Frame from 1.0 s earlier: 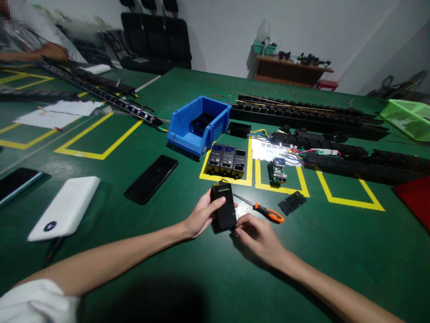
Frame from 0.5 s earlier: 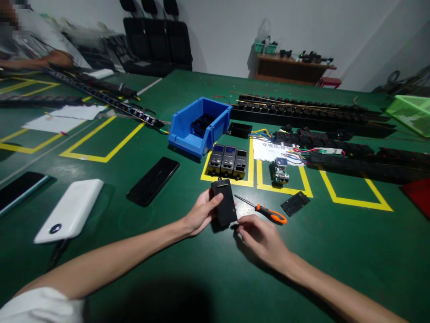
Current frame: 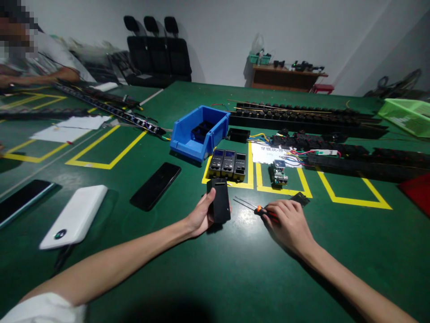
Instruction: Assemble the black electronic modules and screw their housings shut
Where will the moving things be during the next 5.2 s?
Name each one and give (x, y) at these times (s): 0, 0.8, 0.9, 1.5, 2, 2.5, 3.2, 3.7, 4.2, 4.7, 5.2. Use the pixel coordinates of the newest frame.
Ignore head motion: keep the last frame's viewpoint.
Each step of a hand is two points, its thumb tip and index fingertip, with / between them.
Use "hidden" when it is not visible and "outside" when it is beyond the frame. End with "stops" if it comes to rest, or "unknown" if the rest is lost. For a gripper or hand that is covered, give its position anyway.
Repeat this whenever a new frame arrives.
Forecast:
orange and black screwdriver: (265, 212) (261, 209) (262, 209) (262, 212) (263, 211) (262, 213) (261, 216) (258, 216) stops
left hand: (215, 187)/(227, 196) (222, 189)/(229, 194) (223, 189)/(230, 193) (224, 193)/(225, 179) (228, 203)/(223, 176) (231, 209)/(225, 183) (230, 209)/(226, 182) (226, 210)/(223, 186) (223, 208)/(222, 187) stops
right hand: (267, 215)/(268, 211) (262, 215)/(256, 205) (262, 216)/(256, 205) (262, 216)/(257, 208) (263, 217)/(260, 207) (263, 219)/(259, 210) (261, 221)/(256, 212) (260, 223)/(256, 215) (260, 223)/(255, 215) (259, 223)/(255, 216) (256, 216)/(256, 218)

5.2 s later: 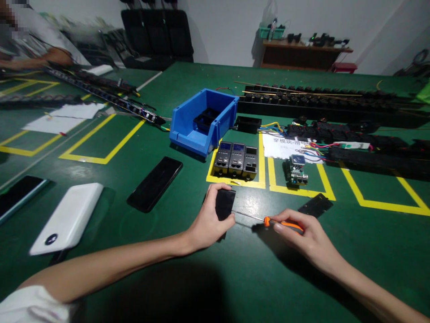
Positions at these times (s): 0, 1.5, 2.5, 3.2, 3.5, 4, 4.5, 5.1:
right hand: (272, 227)/(272, 229) (290, 211)/(277, 210) (281, 224)/(274, 212) (279, 223)/(273, 217) (281, 228)/(274, 214) (282, 225)/(278, 213) (278, 226)/(276, 221) (279, 228)/(276, 221)

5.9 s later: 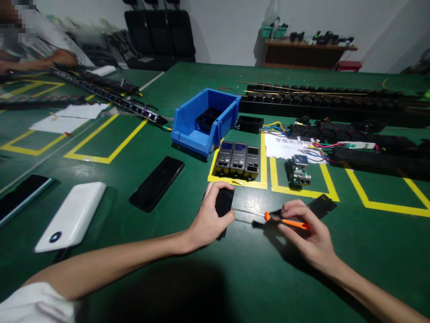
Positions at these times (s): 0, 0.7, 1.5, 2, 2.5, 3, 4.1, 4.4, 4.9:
orange and black screwdriver: (274, 218) (275, 220) (273, 218) (275, 219) (274, 218) (275, 220) (277, 219) (281, 215) (260, 216)
right hand: (282, 225)/(284, 220) (284, 226)/(283, 232) (278, 224)/(277, 211) (281, 224)/(284, 225) (281, 224)/(280, 219) (281, 223)/(276, 219) (280, 224)/(279, 223) (285, 220)/(281, 209) (247, 218)/(245, 221)

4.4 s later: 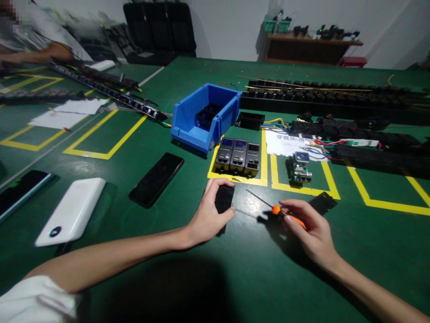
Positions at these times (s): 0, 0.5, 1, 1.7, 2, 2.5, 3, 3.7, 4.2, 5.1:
black electronic module housing: (224, 202) (224, 203) (225, 204) (225, 204) (224, 203) (221, 201) (221, 200) (221, 201) (226, 209) (243, 230)
orange and black screwdriver: (281, 213) (260, 213) (246, 205) (284, 206) (288, 203) (273, 217) (269, 226) (270, 224) (262, 220) (273, 204)
left hand: (229, 206)/(232, 187) (230, 207)/(232, 188) (232, 207)/(233, 188) (229, 207)/(233, 189) (229, 207)/(232, 189) (231, 203)/(227, 183) (229, 201)/(224, 181) (231, 201)/(224, 176) (226, 196)/(224, 183) (238, 210)/(248, 203)
right hand: (285, 218)/(281, 206) (247, 215)/(245, 217) (234, 206)/(234, 212) (281, 209)/(277, 203) (287, 203)/(285, 197) (272, 224)/(265, 211) (269, 232)/(257, 219) (269, 230)/(258, 218) (257, 225)/(260, 219) (264, 215)/(272, 196)

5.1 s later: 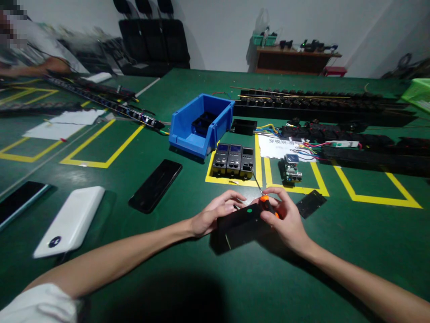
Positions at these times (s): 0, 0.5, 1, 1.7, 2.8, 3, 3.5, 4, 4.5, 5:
black electronic module housing: (241, 227) (239, 227) (234, 218) (233, 219) (230, 217) stops
orange and black screwdriver: (267, 202) (256, 209) (261, 204) (267, 209) (273, 219) (272, 221) (275, 219) stops
left hand: (235, 209)/(245, 203) (250, 241)/(253, 195) (241, 220)/(244, 200) (237, 220)/(247, 206) (236, 218)/(239, 207) stops
right hand: (260, 213)/(266, 195) (249, 219)/(252, 205) (254, 206)/(257, 202) (265, 212)/(260, 204) (270, 223)/(270, 218) (270, 225)/(270, 221) (273, 225)/(271, 220) (270, 222)/(268, 224) (274, 231)/(267, 223) (278, 222)/(269, 213)

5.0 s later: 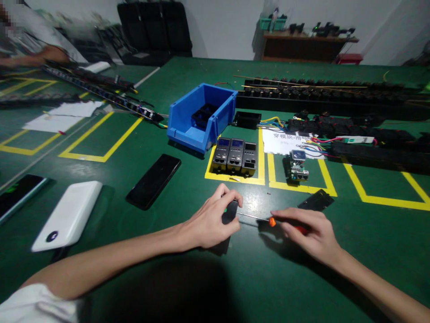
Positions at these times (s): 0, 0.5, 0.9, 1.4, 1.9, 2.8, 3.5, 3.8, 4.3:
orange and black screwdriver: (278, 223) (278, 216) (278, 218) (279, 220) (278, 215) (279, 217) (279, 216) (278, 218) (278, 220)
right hand: (280, 224)/(271, 214) (279, 210)/(273, 215) (276, 219)/(275, 223) (279, 225)/(276, 221) (280, 207)/(284, 225) (282, 223)/(280, 216) (285, 224)/(281, 216) (285, 225)/(281, 219) (284, 226)/(283, 224)

